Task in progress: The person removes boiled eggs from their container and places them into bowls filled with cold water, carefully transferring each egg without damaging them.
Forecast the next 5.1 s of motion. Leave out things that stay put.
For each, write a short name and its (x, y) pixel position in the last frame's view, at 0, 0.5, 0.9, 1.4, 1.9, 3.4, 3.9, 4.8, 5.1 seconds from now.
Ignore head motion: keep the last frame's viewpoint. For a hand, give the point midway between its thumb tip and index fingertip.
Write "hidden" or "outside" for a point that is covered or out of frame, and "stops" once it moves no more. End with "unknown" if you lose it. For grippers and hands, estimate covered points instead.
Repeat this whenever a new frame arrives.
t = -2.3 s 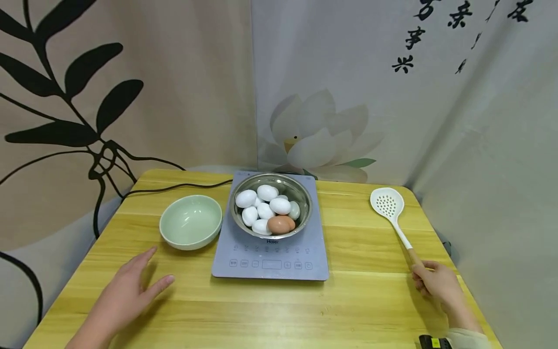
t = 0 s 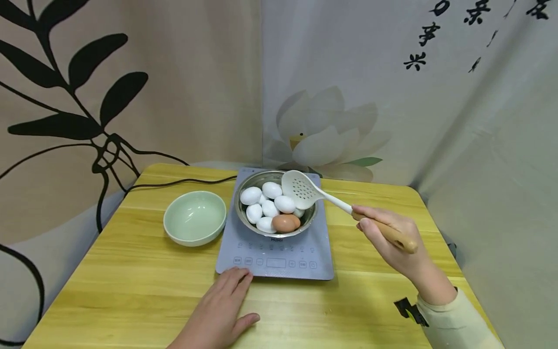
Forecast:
white slotted spoon with wooden handle: (338, 203) (337, 199) (338, 197) (321, 198) (302, 204) (295, 208) (299, 211) (259, 213) (234, 223)
white egg: (284, 204) (283, 207) (275, 210) (258, 210) (254, 211) (246, 208) (244, 206) (205, 204) (176, 219)
right hand: (353, 216) (360, 206) (364, 193) (344, 200) (319, 217) (313, 213) (329, 216) (300, 212) (264, 220)

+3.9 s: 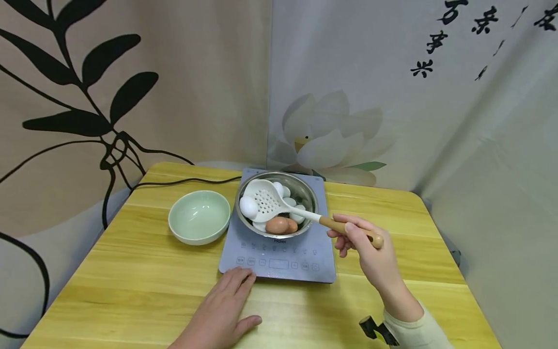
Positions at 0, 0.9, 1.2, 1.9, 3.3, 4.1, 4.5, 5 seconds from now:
white slotted spoon with wooden handle: (303, 213) (264, 214) (238, 223) (234, 222) (285, 193) (326, 202) (321, 202) (317, 203)
white egg: (248, 207) (210, 204) (182, 217) (187, 227) (197, 219) stops
right hand: (333, 219) (304, 214) (268, 221) (249, 235) (308, 231) (347, 230) (341, 230) (337, 234)

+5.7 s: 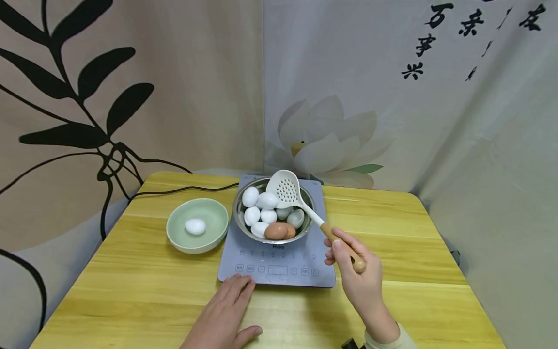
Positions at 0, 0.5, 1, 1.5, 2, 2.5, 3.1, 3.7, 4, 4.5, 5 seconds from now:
white slotted spoon with wooden handle: (310, 211) (304, 221) (294, 222) (290, 219) (292, 219) (301, 224) (282, 222) (238, 234) (237, 233) (233, 234) (246, 220)
white egg: (267, 201) (260, 207) (248, 215) (248, 216) (246, 213) (251, 210) (232, 207) (189, 231) (195, 232) (196, 238) (196, 238)
right hand: (328, 238) (314, 246) (305, 257) (313, 259) (316, 236) (336, 228) (320, 227) (269, 234) (258, 243) (245, 262) (273, 261)

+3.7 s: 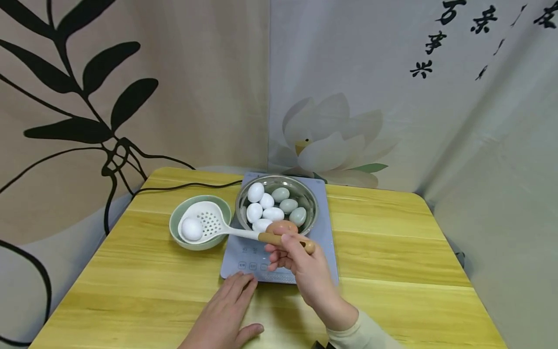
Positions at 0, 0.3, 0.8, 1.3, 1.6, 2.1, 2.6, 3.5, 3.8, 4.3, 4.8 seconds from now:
white slotted spoon with wooden handle: (242, 233) (240, 231) (236, 232) (249, 219) (301, 203) (327, 225) (330, 223) (321, 226) (321, 222) (305, 214) (255, 221)
white egg: (192, 229) (198, 229) (201, 237) stops
brown egg: (278, 228) (278, 228) (278, 228) (278, 228) (278, 228) (278, 228) (273, 230) (264, 217) (269, 205) (254, 198) (202, 214)
right hand: (272, 233) (261, 242) (248, 261) (277, 261) (325, 250) (364, 264) (373, 245) (363, 226) (361, 229) (344, 223) (290, 223)

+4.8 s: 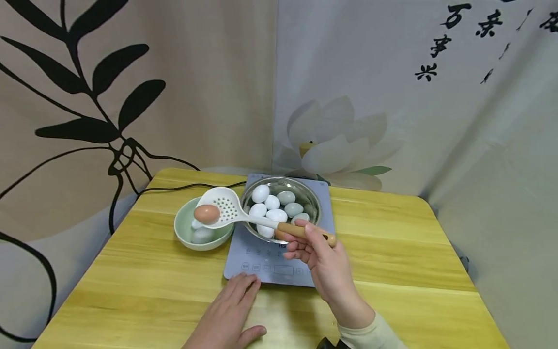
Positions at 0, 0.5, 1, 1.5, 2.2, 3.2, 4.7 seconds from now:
white slotted spoon with wooden handle: (260, 220) (237, 228) (232, 221) (272, 213) (311, 226) (321, 212) (330, 206)
brown egg: (207, 213) (192, 226) (199, 232) stops
white egg: (261, 193) (261, 193) (261, 193) (261, 193) (258, 191) (272, 181) (278, 186)
stainless steel bowl: (281, 210) (281, 210) (281, 210) (281, 210) (281, 210) (289, 202) (293, 201)
right hand: (295, 223) (256, 238) (244, 251) (303, 238) (328, 270) (342, 246) (369, 214)

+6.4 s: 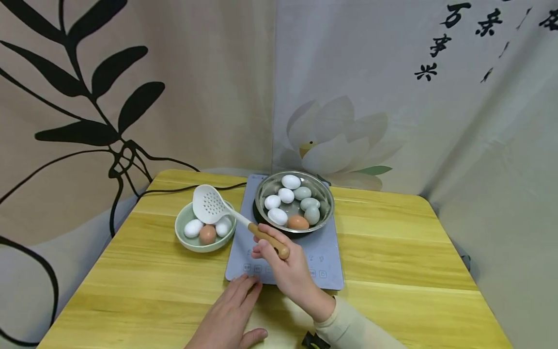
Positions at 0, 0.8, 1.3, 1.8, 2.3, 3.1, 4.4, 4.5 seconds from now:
white slotted spoon with wooden handle: (239, 216) (306, 205) (316, 222) (317, 218) (320, 212) (317, 213) (252, 229) (246, 230)
white egg: (277, 216) (277, 216) (277, 216) (277, 216) (275, 217) (268, 210) (196, 230) (194, 233)
right hand: (255, 234) (326, 254) (338, 265) (338, 252) (347, 238) (350, 221) (287, 226) (280, 228)

